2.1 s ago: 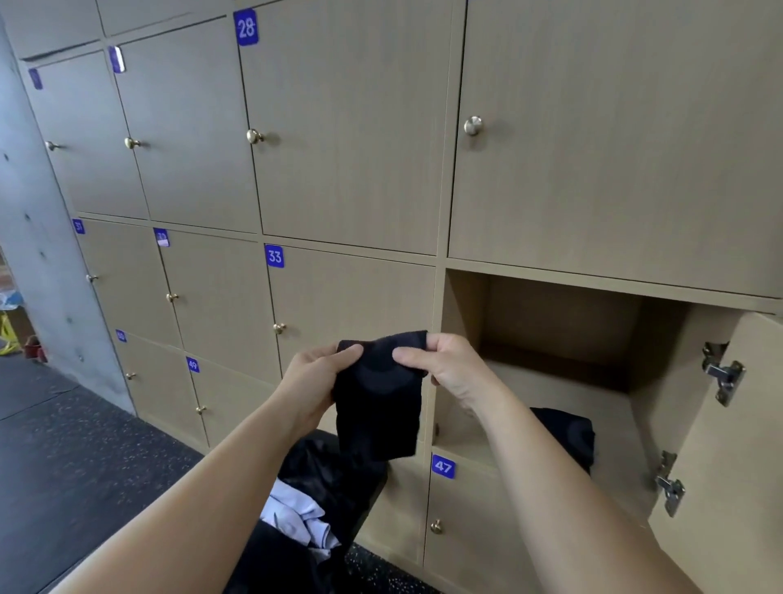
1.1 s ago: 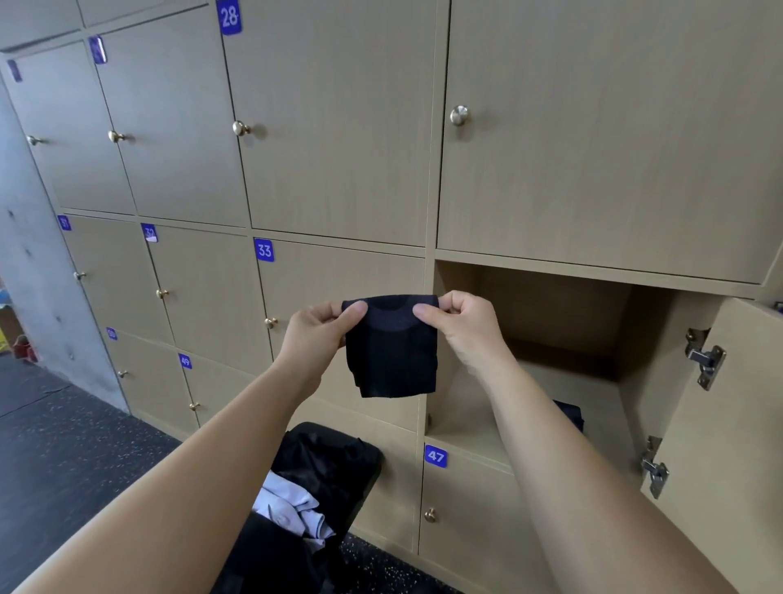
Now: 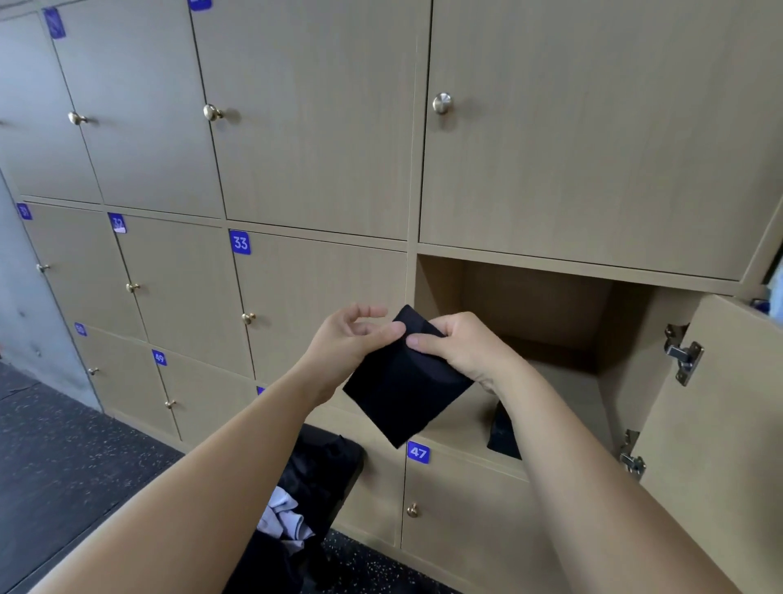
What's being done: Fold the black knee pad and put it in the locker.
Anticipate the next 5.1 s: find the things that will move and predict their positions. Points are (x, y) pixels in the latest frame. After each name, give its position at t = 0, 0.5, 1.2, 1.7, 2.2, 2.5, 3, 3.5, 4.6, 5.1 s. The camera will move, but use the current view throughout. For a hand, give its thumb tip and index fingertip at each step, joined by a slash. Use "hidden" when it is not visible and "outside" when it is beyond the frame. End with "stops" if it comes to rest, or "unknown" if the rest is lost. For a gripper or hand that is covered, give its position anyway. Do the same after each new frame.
black knee pad: (405, 380) (441, 359) (505, 423) (537, 393) (529, 410) (530, 412) (528, 423) (520, 420) stops
left hand: (403, 324)/(391, 315) (428, 329)/(426, 336) (475, 400)/(466, 421) (514, 372)/(511, 383) (509, 395)/(506, 403) (514, 402)/(513, 383) (512, 417)/(511, 397) (487, 377)/(479, 356) (131, 518)/(121, 495) (145, 562)/(128, 545)
right hand: (406, 336)/(408, 349) (460, 327)/(459, 350) (543, 418)/(551, 436) (562, 387)/(560, 399) (556, 406)/(555, 414) (552, 415)/(551, 392) (548, 428)/(556, 409) (527, 382)/(539, 357) (243, 496)/(242, 476) (197, 523)/(208, 512)

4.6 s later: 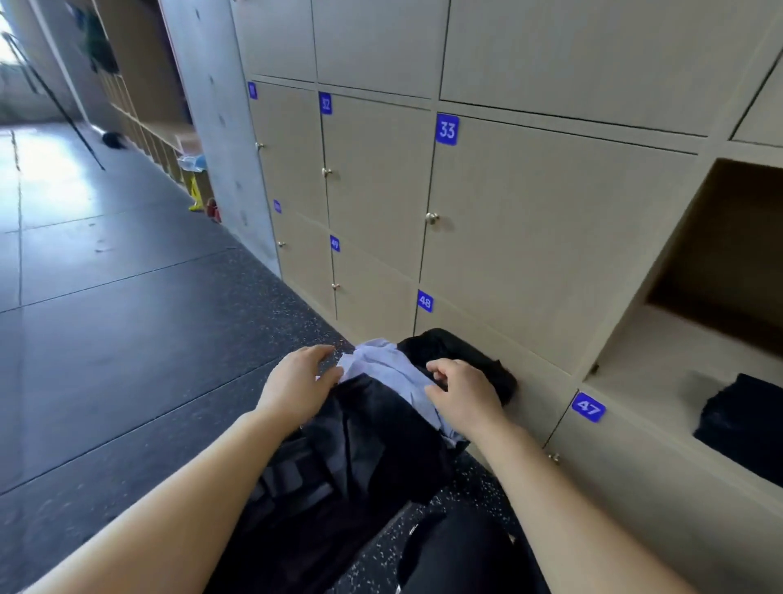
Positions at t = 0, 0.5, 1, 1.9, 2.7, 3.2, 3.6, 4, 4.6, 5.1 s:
black knee pad: (385, 435) (385, 435) (364, 422) (574, 268) (744, 238) (739, 268) (779, 289) outside (777, 448) outside
left hand: (340, 367)/(330, 345) (334, 405)/(320, 386) (342, 399)/(336, 383) (551, 213)/(562, 202) (687, 173)/(716, 162) (664, 191)/(722, 207) outside/(767, 232) (752, 237)/(711, 284) (733, 404)/(727, 421) (770, 367)/(765, 379)
right hand: (431, 384)/(428, 366) (374, 390)/(381, 385) (378, 380)/(379, 372) (616, 202)/(610, 205) outside outside outside outside outside outside

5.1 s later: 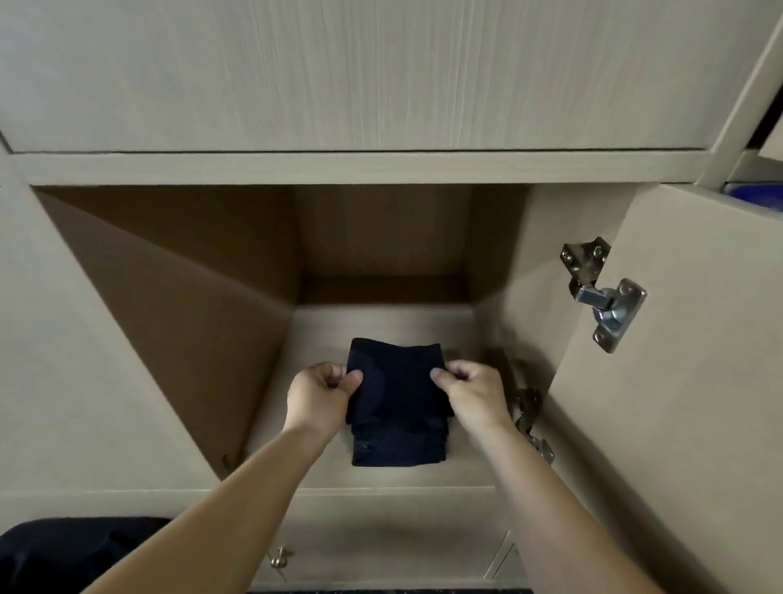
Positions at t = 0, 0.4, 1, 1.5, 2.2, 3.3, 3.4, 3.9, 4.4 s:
black knee pad: (395, 381) (400, 396) (402, 413) (403, 398) stops
left hand: (356, 372)/(360, 386) (361, 389)/(364, 384) (388, 409)/(375, 369) (349, 397)/(337, 352) outside outside outside outside unknown
right hand: (430, 371)/(427, 376) (433, 383)/(434, 379) (440, 404)/(434, 375) (407, 388)/(414, 348) outside outside outside outside unknown

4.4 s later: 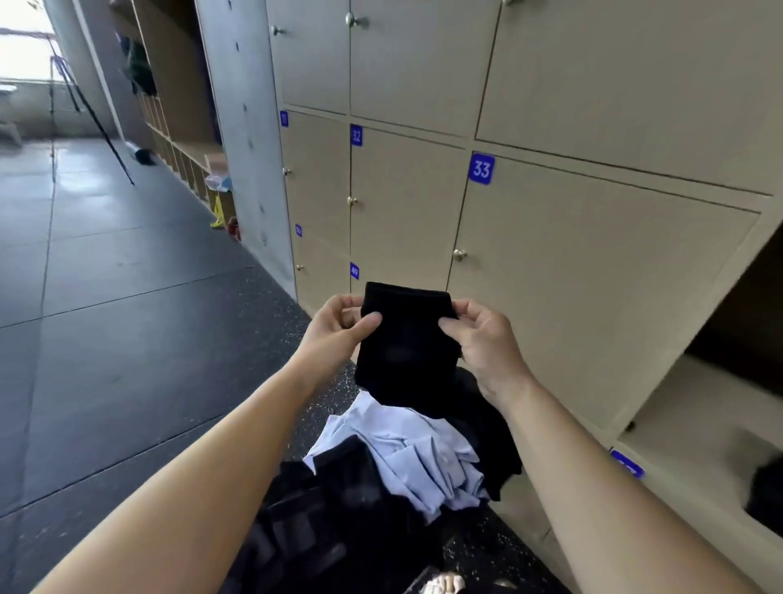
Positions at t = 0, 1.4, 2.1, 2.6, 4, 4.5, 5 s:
black knee pad: (407, 348) (634, 364) (704, 338) (699, 400) outside outside outside
left hand: (376, 321)/(373, 308) (657, 313)/(666, 309) (752, 268)/(727, 301) outside/(754, 327) outside outside outside
right hand: (439, 325)/(432, 314) outside outside outside outside outside outside

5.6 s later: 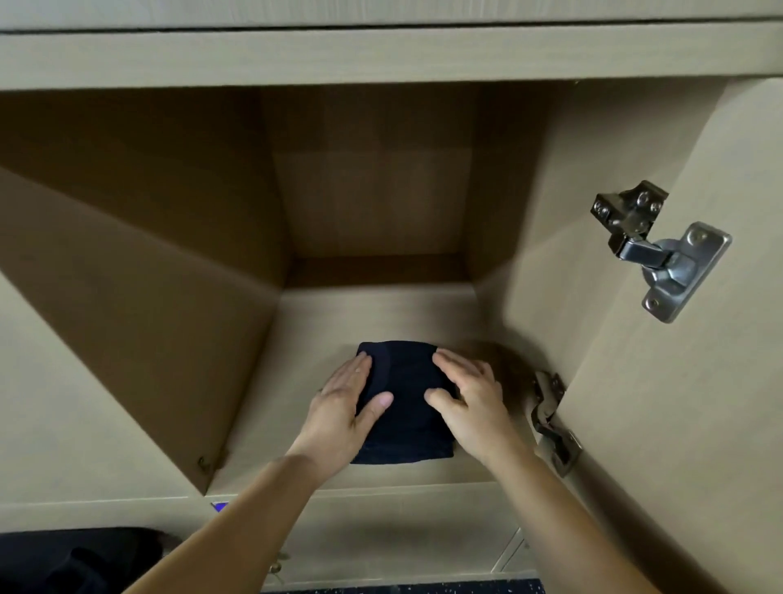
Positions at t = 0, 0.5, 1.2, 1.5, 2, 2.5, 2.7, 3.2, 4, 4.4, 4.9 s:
black knee pad: (405, 398) (403, 388) (410, 362) stops
left hand: (391, 392)/(368, 350) (367, 367)/(347, 326) outside unknown
right hand: (431, 383)/(432, 345) (428, 361)/(435, 330) outside outside outside outside outside unknown

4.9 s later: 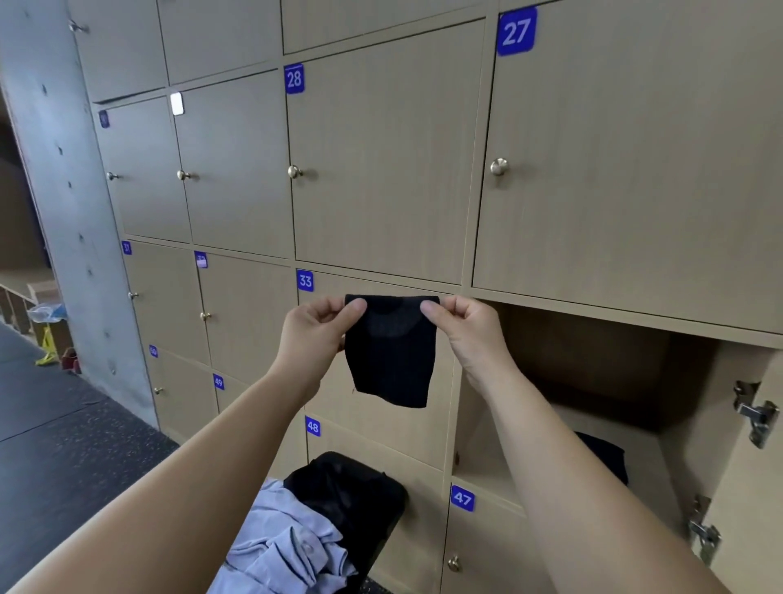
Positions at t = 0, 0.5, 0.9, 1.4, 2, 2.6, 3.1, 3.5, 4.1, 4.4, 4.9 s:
black knee pad: (391, 349) (400, 358) (406, 392) (439, 393) (497, 427) (539, 478) (571, 499) (590, 442) (586, 459) (589, 461) (586, 472)
left hand: (359, 305)/(363, 314) (364, 315)/(357, 337) (389, 343)/(368, 334) (425, 336)/(419, 363) (469, 375)/(466, 396) (506, 448)/(496, 476) (537, 474)/(532, 494) (565, 422)/(559, 437) (560, 439)/(555, 437) (584, 450)/(576, 425) (572, 459)/(565, 437)
right hand: (422, 305)/(423, 316) (422, 301)/(432, 322) (419, 332)/(436, 353) (456, 381)/(455, 393) (524, 403)/(537, 439) (590, 462)/(597, 493) (606, 498)/(625, 523) (621, 438)/(624, 446) (621, 450)/(634, 448) (612, 454)/(608, 435) (613, 468)/(611, 452)

